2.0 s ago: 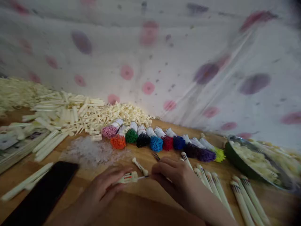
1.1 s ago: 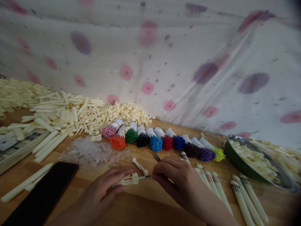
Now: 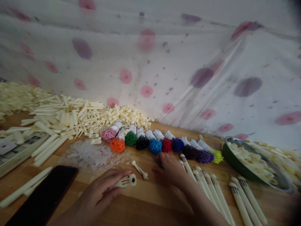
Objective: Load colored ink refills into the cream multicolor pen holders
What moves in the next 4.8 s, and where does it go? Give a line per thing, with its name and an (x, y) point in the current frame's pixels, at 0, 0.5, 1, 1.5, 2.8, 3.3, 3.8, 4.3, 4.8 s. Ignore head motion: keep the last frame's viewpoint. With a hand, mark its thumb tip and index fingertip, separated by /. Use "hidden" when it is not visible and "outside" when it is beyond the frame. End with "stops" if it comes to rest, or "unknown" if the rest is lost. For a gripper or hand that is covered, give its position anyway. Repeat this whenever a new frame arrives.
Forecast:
cream multicolor pen barrel: (124, 182) (118, 172) (117, 169) (119, 171) (121, 179) (120, 188) (121, 189) (122, 188) (122, 185)
dark blue tweezers: (159, 163) (159, 160) (145, 175) (142, 177) (141, 181) (140, 193) (138, 195) (139, 194) (142, 191)
black ink refill: (134, 180) (128, 170) (126, 167) (128, 170) hidden hidden hidden hidden hidden
left hand: (119, 187)/(131, 172) (115, 178)/(123, 167) (113, 173)/(121, 161) (115, 175)/(123, 162) (116, 184)/(127, 170) (117, 184)/(125, 181) (116, 185)/(127, 180) (117, 185)/(127, 180) (117, 188)/(124, 178)
right hand: (158, 166)/(160, 163) (160, 158)/(158, 159) (143, 177)/(140, 182) (141, 180)/(138, 183) (143, 184)/(140, 186) (144, 195)/(139, 200) (144, 198)/(141, 205) (146, 196)/(144, 206) (151, 194)/(151, 206)

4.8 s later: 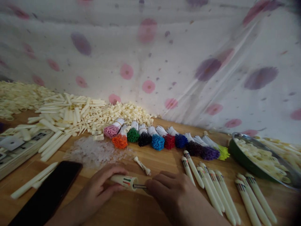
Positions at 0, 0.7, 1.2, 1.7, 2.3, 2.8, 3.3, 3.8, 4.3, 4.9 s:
cream multicolor pen barrel: (124, 181) (124, 183) (121, 170) (123, 170) (123, 171) (123, 170) (124, 171) (126, 176) (128, 179) (129, 180)
dark blue tweezers: (143, 187) (131, 187) (155, 158) (160, 164) stops
light blue ink refill: hidden hidden hidden hidden hidden (160, 147) (156, 163) (154, 178) (150, 181) (149, 181)
left hand: (120, 184)/(126, 174) (119, 185)/(128, 178) (117, 173)/(121, 166) (119, 174)/(122, 167) (121, 174)/(124, 167) (120, 174)/(124, 168) (119, 174)/(126, 166) (121, 178)/(128, 170) (124, 181)/(132, 174) (124, 182)/(133, 174)
right hand: (153, 190)/(152, 202) (149, 189)/(145, 193) (158, 156)/(161, 161) (159, 136)/(160, 135) (160, 137)/(162, 133) (160, 143)/(160, 143) (176, 166)/(176, 173) (172, 179)/(171, 188) (166, 182)/(165, 192) (164, 182)/(163, 191)

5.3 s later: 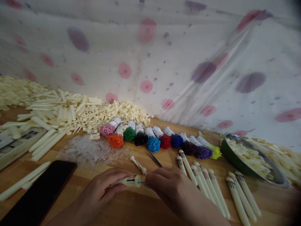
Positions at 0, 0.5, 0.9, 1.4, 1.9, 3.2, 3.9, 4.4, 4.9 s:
cream multicolor pen barrel: (128, 181) (126, 180) (122, 173) (115, 162) (117, 163) (125, 179) (118, 167) stops
dark blue tweezers: (156, 159) (156, 159) (159, 158) (147, 160) (144, 166) (138, 181) (157, 158) (161, 165) (161, 165)
light blue ink refill: (142, 182) (140, 180) (136, 173) (128, 159) (130, 161) hidden hidden hidden hidden
left hand: (123, 185)/(133, 177) (121, 183)/(129, 174) (117, 176)/(123, 167) (111, 167)/(116, 159) (113, 168)/(117, 159) (117, 182)/(127, 174) (114, 171)/(119, 164) (116, 174)/(122, 165) (116, 173)/(122, 165)
right hand: (151, 183)/(151, 193) (154, 173)/(153, 168) (161, 159)/(160, 158) (153, 164)/(148, 163) (146, 171)/(141, 171) (151, 185)/(145, 183) (162, 158)/(164, 159) (167, 136)/(169, 135) (169, 141)/(170, 137)

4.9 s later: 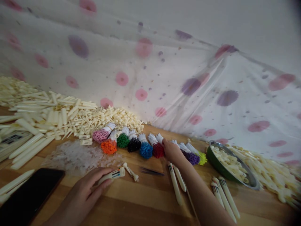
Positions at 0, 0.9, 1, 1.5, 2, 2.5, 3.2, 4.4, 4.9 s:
cream multicolor pen barrel: (113, 175) (114, 177) (114, 177) (114, 177) (116, 182) (118, 185) (122, 189) (118, 184) (119, 186)
dark blue tweezers: (153, 171) (153, 171) (153, 171) (153, 171) (153, 171) (153, 171) (153, 171) (156, 172) (142, 186)
red ink refill: hidden (162, 150) (162, 149) (166, 149) (145, 178) (142, 183) (139, 188) (128, 186) (130, 188)
left hand: (108, 180)/(115, 172) (110, 180)/(116, 172) (110, 180)/(116, 173) (109, 182)/(116, 173) (111, 187)/(120, 177) (114, 188)/(123, 179) (117, 194)/(127, 184) (112, 190)/(119, 177) (114, 192)/(123, 180)
right hand: (161, 147)/(162, 144) (166, 149)/(164, 151) (166, 149)/(163, 151) (174, 154)/(175, 158) (163, 178)/(161, 180) (156, 183)/(153, 186) (148, 189)/(143, 194) (155, 174)/(151, 171) (155, 190)/(145, 185)

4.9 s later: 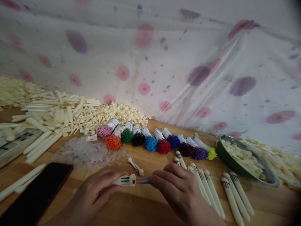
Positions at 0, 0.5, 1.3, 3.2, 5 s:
dark blue tweezers: (146, 181) (146, 182) (144, 183) (159, 165) (159, 165)
right hand: (160, 186)/(149, 180) (160, 187)/(148, 180) (157, 191)/(145, 183) (172, 135)/(173, 134) (174, 139)/(173, 140)

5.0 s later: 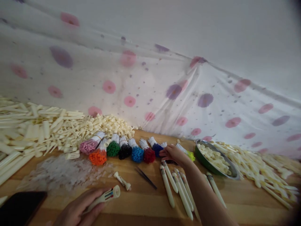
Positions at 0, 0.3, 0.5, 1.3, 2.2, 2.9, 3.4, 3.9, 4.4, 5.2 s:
cream multicolor pen barrel: hidden (108, 195) (109, 196) (113, 203) (112, 200) (106, 211) (110, 210) (110, 218) (109, 214) (112, 209)
dark blue tweezers: (147, 178) (147, 178) (147, 178) (147, 178) (144, 175) (142, 198) (138, 210) (139, 211) (136, 218) (137, 209)
dark purple ink refill: hidden (143, 176) (137, 191) (133, 199) hidden (111, 218) (116, 216) (117, 224) (116, 220) (120, 211)
right hand: (160, 149)/(159, 150) (156, 177)/(160, 186) (151, 189)/(157, 201) (141, 196)/(147, 204) (148, 178)/(149, 175) (144, 198)/(139, 198) (140, 210)/(135, 213) (143, 209)/(138, 212) (140, 214)/(136, 220) (139, 209)/(138, 219)

